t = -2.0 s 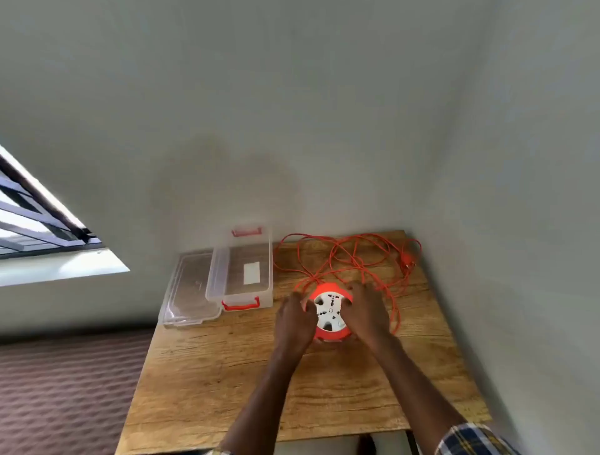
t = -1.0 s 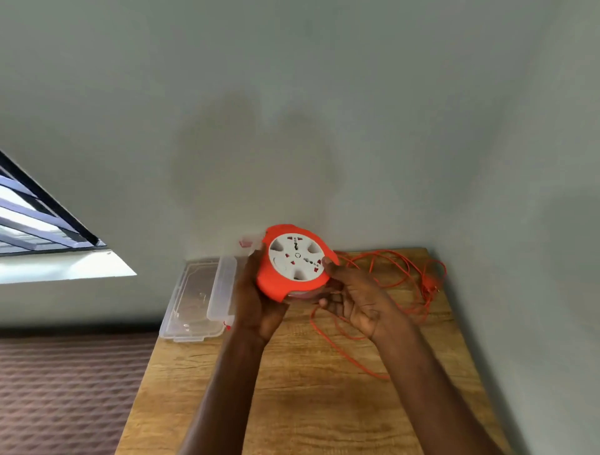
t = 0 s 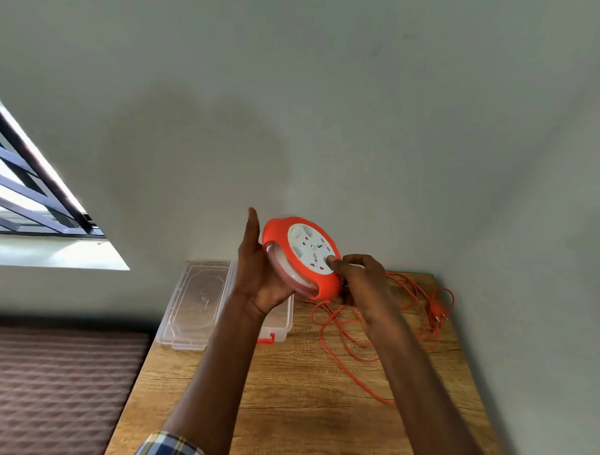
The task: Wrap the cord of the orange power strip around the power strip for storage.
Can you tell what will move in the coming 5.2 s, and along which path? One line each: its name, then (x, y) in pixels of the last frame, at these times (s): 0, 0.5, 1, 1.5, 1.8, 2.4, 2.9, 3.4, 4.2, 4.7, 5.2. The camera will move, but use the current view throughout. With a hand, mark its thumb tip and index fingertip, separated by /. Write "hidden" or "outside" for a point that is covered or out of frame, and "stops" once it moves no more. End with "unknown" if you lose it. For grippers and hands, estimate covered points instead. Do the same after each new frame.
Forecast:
round orange and white power strip with cord: (303, 257) (309, 254) (310, 264) (312, 266) (311, 271) (315, 273) (319, 273) (317, 277) (313, 281) (316, 280) (318, 284)
left hand: (266, 214)/(316, 232) (286, 222)/(325, 227) (285, 223)/(321, 235) (289, 225)/(323, 237) (287, 229)/(322, 243) (295, 228)/(334, 248) (303, 228)/(337, 248) (303, 231)/(334, 253) (302, 234)/(333, 256) (303, 233)/(336, 256) (311, 238)/(337, 261)
right hand: (328, 257)/(339, 259) (325, 270)/(330, 235) (324, 281)/(307, 248) (332, 282)/(312, 258) (323, 287)/(309, 258) (340, 288)/(312, 269) (324, 268)/(334, 249) (318, 294)/(314, 259) (327, 293)/(308, 271) (345, 294)/(314, 275) (334, 272)/(330, 256)

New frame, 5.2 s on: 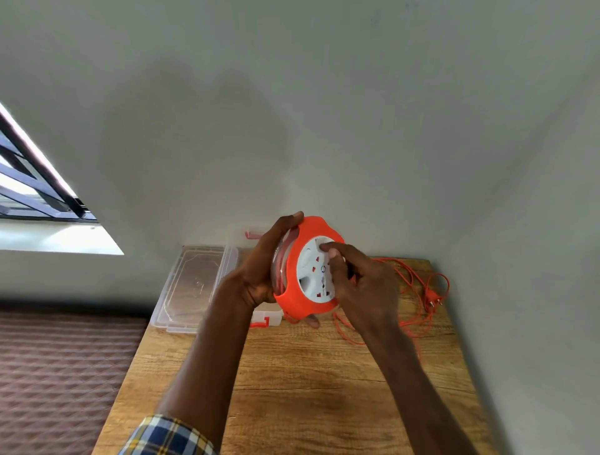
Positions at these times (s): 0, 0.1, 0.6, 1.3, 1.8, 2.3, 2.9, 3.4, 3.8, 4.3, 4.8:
right hand: (328, 255)/(324, 239) (332, 254)/(328, 237) (338, 282)/(302, 276) (328, 272)/(323, 249) (334, 282)/(309, 262) (310, 285)/(327, 254) (336, 285)/(304, 278) (316, 273)/(327, 246) (336, 288)/(310, 269) (312, 283)/(329, 245) (341, 294)/(307, 286)

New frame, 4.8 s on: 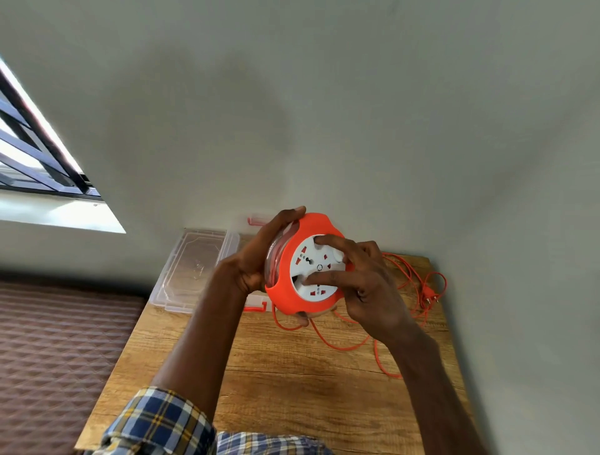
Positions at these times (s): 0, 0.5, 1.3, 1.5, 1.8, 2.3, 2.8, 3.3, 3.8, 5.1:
round orange and white power strip with cord: (307, 264) (316, 262) (312, 260) (317, 258) (321, 256) (316, 261) (318, 259) (313, 260) (313, 259) (310, 257)
left hand: (305, 214)/(329, 239) (309, 212)/(338, 240) (303, 211)/(332, 238) (313, 211)/(339, 240) (313, 208)/(342, 236) (309, 214)/(341, 243) (310, 213)/(338, 239) (303, 214)/(333, 240) stops
right hand: (340, 282)/(307, 271) (310, 272)/(332, 235) (329, 279)/(310, 249) (311, 269)/(328, 234) (330, 257)/(339, 232) (330, 279)/(317, 249) (332, 269)/(321, 245) (329, 280)/(315, 252) (317, 257)/(331, 239) (331, 277)/(308, 258)

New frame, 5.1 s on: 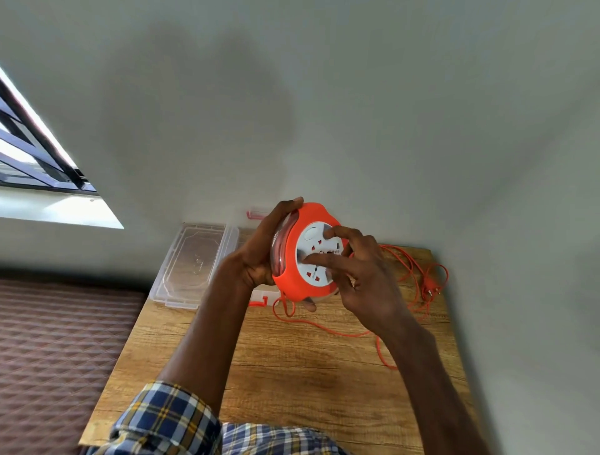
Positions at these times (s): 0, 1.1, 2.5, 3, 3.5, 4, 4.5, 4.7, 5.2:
round orange and white power strip with cord: (310, 251) (314, 255) (322, 250) (320, 247) (322, 246) (324, 250) (323, 254) (323, 254) (318, 252)
left hand: (299, 205)/(330, 231) (306, 206)/(333, 234) (318, 202)/(347, 229) (314, 199)/(345, 228) (314, 198)/(343, 226) (320, 203)/(353, 234) (318, 205)/(347, 232) (314, 206)/(346, 231) (311, 204)/(341, 232)
right hand: (333, 272)/(308, 253) (332, 276)/(314, 259) (333, 270)/(327, 238) (346, 268)/(322, 243) (337, 268)/(324, 237) (346, 265)/(326, 250) (325, 275)/(326, 238) (317, 256)/(339, 229) (344, 275)/(315, 256)

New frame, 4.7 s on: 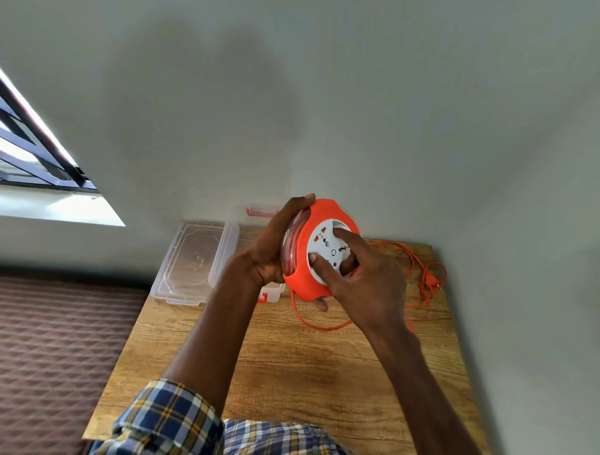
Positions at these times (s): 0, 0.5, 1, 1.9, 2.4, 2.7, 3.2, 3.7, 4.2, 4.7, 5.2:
right hand: (315, 252)/(338, 224) (343, 271)/(313, 252) (318, 266)/(326, 227) (348, 268)/(314, 254) (313, 256)/(338, 225) (343, 267)/(319, 243) (339, 273)/(318, 251) (319, 259)/(345, 225) (343, 273)/(319, 252) (325, 275)/(330, 236) (337, 246)/(344, 226)

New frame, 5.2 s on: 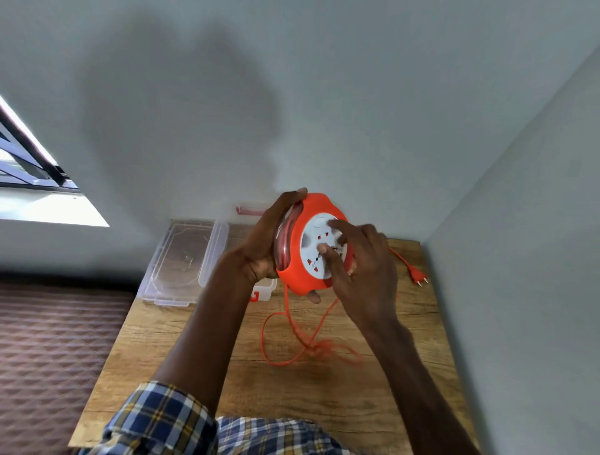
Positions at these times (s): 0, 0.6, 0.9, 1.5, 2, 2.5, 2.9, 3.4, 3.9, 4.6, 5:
round orange and white power strip with cord: (313, 244) (312, 252) (314, 253) (306, 250) (306, 248) (278, 217) (281, 219) (254, 232) (279, 227) (278, 233) (277, 233)
left hand: (306, 195)/(338, 219) (311, 205)/(337, 234) (313, 207)/(340, 237) (298, 204)/(327, 229) (295, 203)/(325, 228) (242, 198)/(288, 196) (244, 205)/(282, 196) (216, 222)/(252, 206) (242, 213)/(279, 206) stops
right hand: (327, 243)/(335, 223) (323, 275)/(312, 238) (308, 252)/(331, 229) (325, 267)/(300, 245) (304, 266)/(314, 224) (341, 249)/(342, 241) (312, 256)/(324, 240) (342, 276)/(336, 259) (316, 257)/(342, 246) (343, 241)/(320, 249) (324, 260)/(319, 257)

